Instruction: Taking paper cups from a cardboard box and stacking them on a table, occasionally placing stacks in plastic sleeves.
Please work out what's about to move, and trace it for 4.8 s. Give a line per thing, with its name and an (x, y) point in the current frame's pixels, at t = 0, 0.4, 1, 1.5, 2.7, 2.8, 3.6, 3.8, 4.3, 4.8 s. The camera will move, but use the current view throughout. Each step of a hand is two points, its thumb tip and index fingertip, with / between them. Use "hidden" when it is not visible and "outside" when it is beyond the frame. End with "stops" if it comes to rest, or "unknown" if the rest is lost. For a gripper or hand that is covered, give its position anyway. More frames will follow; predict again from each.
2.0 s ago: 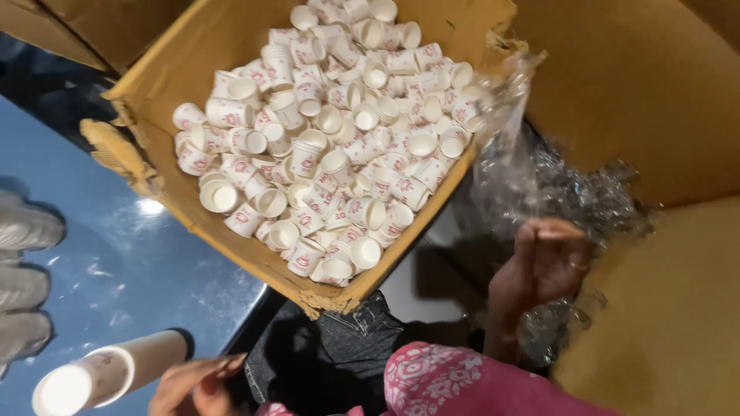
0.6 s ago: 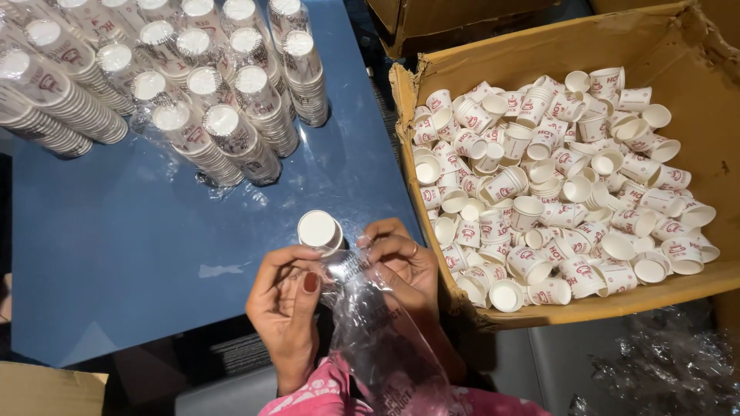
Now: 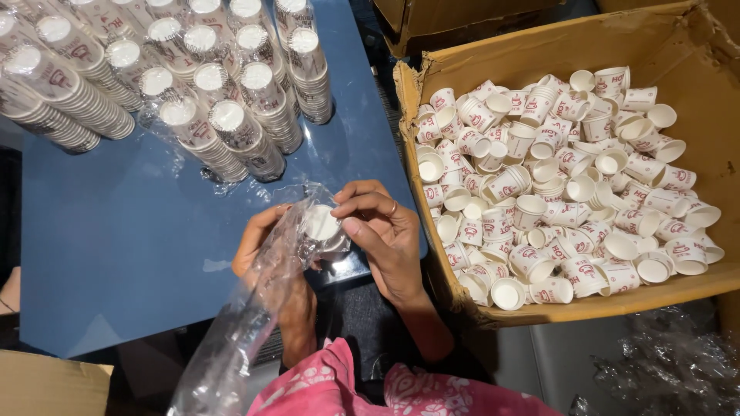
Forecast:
clear plastic sleeve: (252, 312) (336, 284) (322, 218) (316, 215) (375, 241) (376, 239) (345, 228) (342, 228) (362, 229) (329, 197)
tall stack of paper cups: (325, 229) (325, 229) (324, 228) (321, 227) (375, 236) (376, 233) (344, 225) (341, 226) (362, 229) (329, 197)
left hand: (296, 227)/(287, 209) (299, 221)/(281, 207) (303, 244)/(295, 235) (357, 241)/(326, 196) (370, 317)/(374, 326) (361, 317)/(367, 325) (356, 265)/(363, 247) (355, 263)/(362, 247) (366, 281)/(359, 248) (346, 209)/(314, 182)
right hand: (345, 225)/(339, 215) (344, 231)/(344, 210) (352, 238)/(348, 229) (358, 272)/(356, 237) (382, 284)/(383, 253) (387, 282)/(385, 252) (373, 284)/(384, 272) (367, 280)/(370, 273) (375, 276)/(382, 265) (367, 263)/(371, 255)

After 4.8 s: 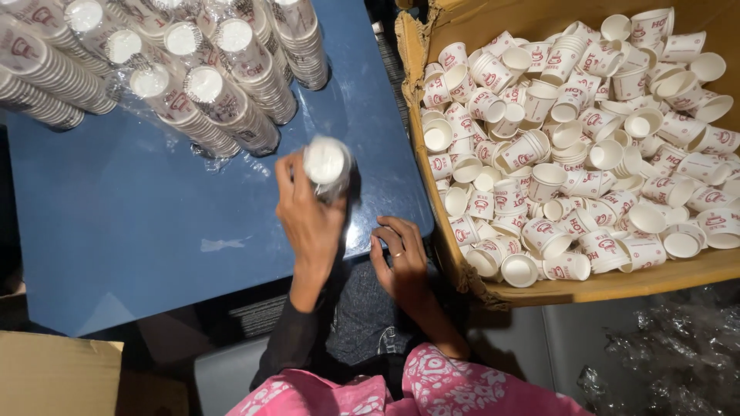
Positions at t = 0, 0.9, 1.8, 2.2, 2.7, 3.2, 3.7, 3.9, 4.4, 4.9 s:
clear plastic sleeve: (328, 171) (306, 72) stops
tall stack of paper cups: (328, 171) (306, 72) stops
white printed paper cup: hidden hidden hidden hidden hidden (505, 175) (482, 176) (396, 188) (373, 207) hidden
white printed paper cup: hidden hidden hidden hidden (526, 126) (521, 134) (531, 149) (531, 143) (381, 203) (374, 209)
left hand: (348, 184)/(312, 154) (425, 328)/(389, 313) (537, 407)/(546, 411) outside (542, 327)/(541, 314) (510, 216)/(498, 178) (490, 196)/(465, 144) (410, 205)/(389, 173) (385, 225)/(344, 176) (383, 228)/(349, 175)
right hand: (374, 239)/(377, 231) (371, 252)/(371, 233) (428, 319)/(416, 297) (522, 176)/(510, 167) (526, 151)/(533, 114) (514, 145)/(534, 113) (540, 163)/(542, 128) (541, 154)/(548, 115) (390, 218)/(380, 199) (464, 199)/(481, 179)

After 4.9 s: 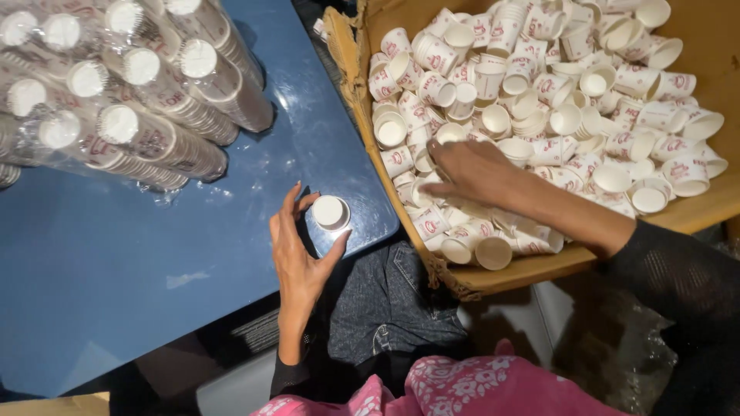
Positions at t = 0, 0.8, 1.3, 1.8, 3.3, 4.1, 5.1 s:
white printed paper cup: hidden hidden hidden hidden (465, 94) (461, 84) (428, 130)
left hand: (345, 231)/(296, 184) (349, 232)/(330, 198) (348, 234)/(324, 187) (352, 236)/(332, 200) (353, 226)/(332, 190) (353, 227)/(332, 192) (344, 234)/(324, 196)
right hand: (425, 183)/(440, 159) (350, 229)/(331, 200) (367, 220)/(345, 201) (533, 25)/outside (466, 119)/(471, 73) (446, 119)/(459, 60) (423, 148)/(416, 112)

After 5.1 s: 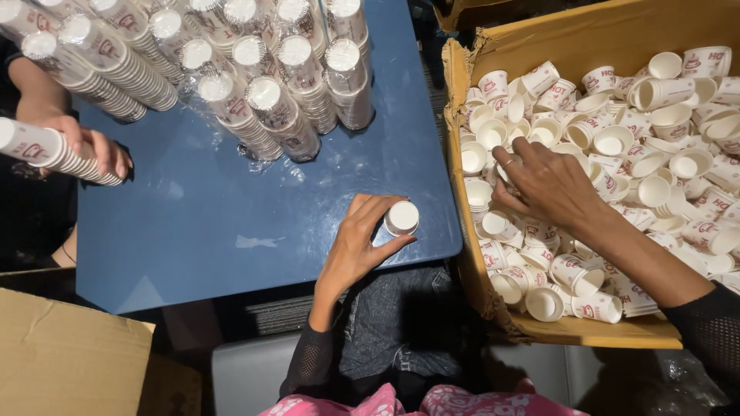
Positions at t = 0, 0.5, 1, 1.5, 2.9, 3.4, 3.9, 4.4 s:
white printed paper cup: (511, 169) (530, 147) (459, 185) (436, 191) (410, 219) stops
white printed paper cup: hidden hidden hidden hidden hidden hidden (499, 134) (437, 229)
left hand: (412, 240)/(404, 201) (414, 245)/(404, 206) (406, 240)/(394, 198) (409, 259)/(395, 194) (423, 253)/(400, 182) (410, 232)/(393, 183) (411, 234)/(379, 179) (433, 265)/(410, 217)
right hand: (500, 184)/(504, 150) (524, 165)/(538, 130) (467, 199)/(471, 154) (449, 208)/(456, 184) (530, 137)/(533, 118) (473, 173)/(473, 135) (508, 162)/(517, 116) (463, 247)/(439, 199)

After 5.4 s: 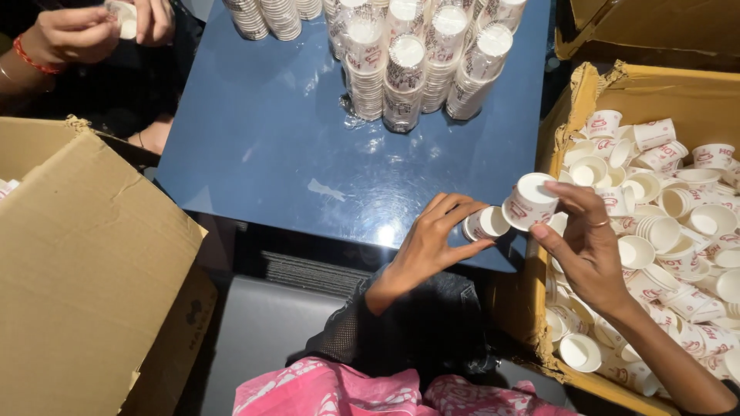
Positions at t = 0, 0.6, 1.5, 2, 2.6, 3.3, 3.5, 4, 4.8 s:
white printed paper cup: (530, 202) (479, 216) (479, 197) (479, 197) (479, 197) (479, 197) hidden hidden hidden
white printed paper cup: hidden hidden hidden hidden hidden (615, 196) (502, 180) (487, 187) hidden
white printed paper cup: hidden hidden hidden hidden hidden (651, 182) (640, 173) (536, 203) (511, 200)
left hand: (488, 245)/(484, 208) (475, 240)/(472, 190) (547, 182)/(557, 170) (552, 182)/(565, 166) (573, 181)/(588, 170) (618, 221)/(630, 170) (515, 203)/(509, 159) (501, 209)/(495, 166) (504, 227)/(495, 164)
right hand: (532, 232)/(554, 188) (570, 214)/(565, 183) (589, 215)/(612, 185) (589, 217)/(611, 185) (619, 211)/(664, 177) (625, 190)/(672, 163) (614, 182)/(658, 159) (518, 226)/(558, 216) (559, 207)/(563, 173)

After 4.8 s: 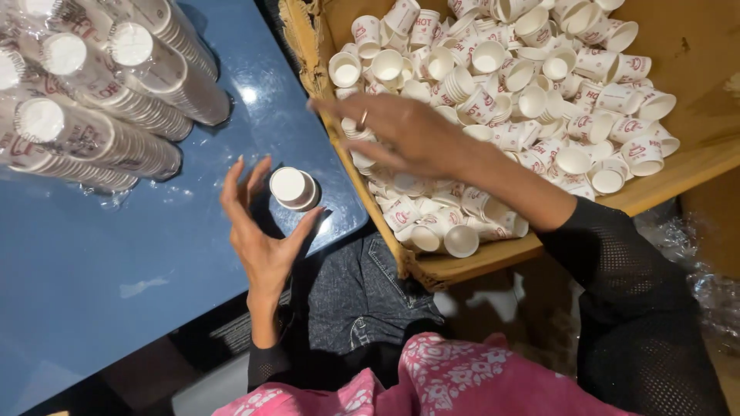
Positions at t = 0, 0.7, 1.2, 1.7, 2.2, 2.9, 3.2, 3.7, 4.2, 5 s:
white printed paper cup: hidden hidden (404, 123) (294, 170) hidden hidden hidden hidden hidden hidden
white printed paper cup: hidden hidden (438, 95) (394, 76) (300, 174) (298, 176) (298, 176) (298, 176) (298, 176) hidden
white printed paper cup: hidden hidden hidden hidden hidden hidden hidden hidden (394, 124) (307, 175)
white printed paper cup: hidden hidden hidden hidden hidden hidden hidden (446, 10) outside (330, 153)
left hand: (318, 203)/(249, 162) (421, 168)/(428, 151) (411, 138)/(392, 107) (305, 190)/(278, 147) (310, 203)/(284, 170) (414, 170)/(438, 150) (439, 123)/(435, 121) (425, 100)/(425, 87) (401, 154)/(389, 97) (328, 192)/(304, 160)
right hand: (347, 148)/(324, 116) (451, 111)/(439, 99) (435, 120)/(445, 79) (393, 102)/(418, 57) (312, 205)/(300, 169) (432, 94)/(406, 76) (439, 88)/(417, 73) (448, 34)/(465, 1) (424, 12)/outside (338, 187)/(331, 146)

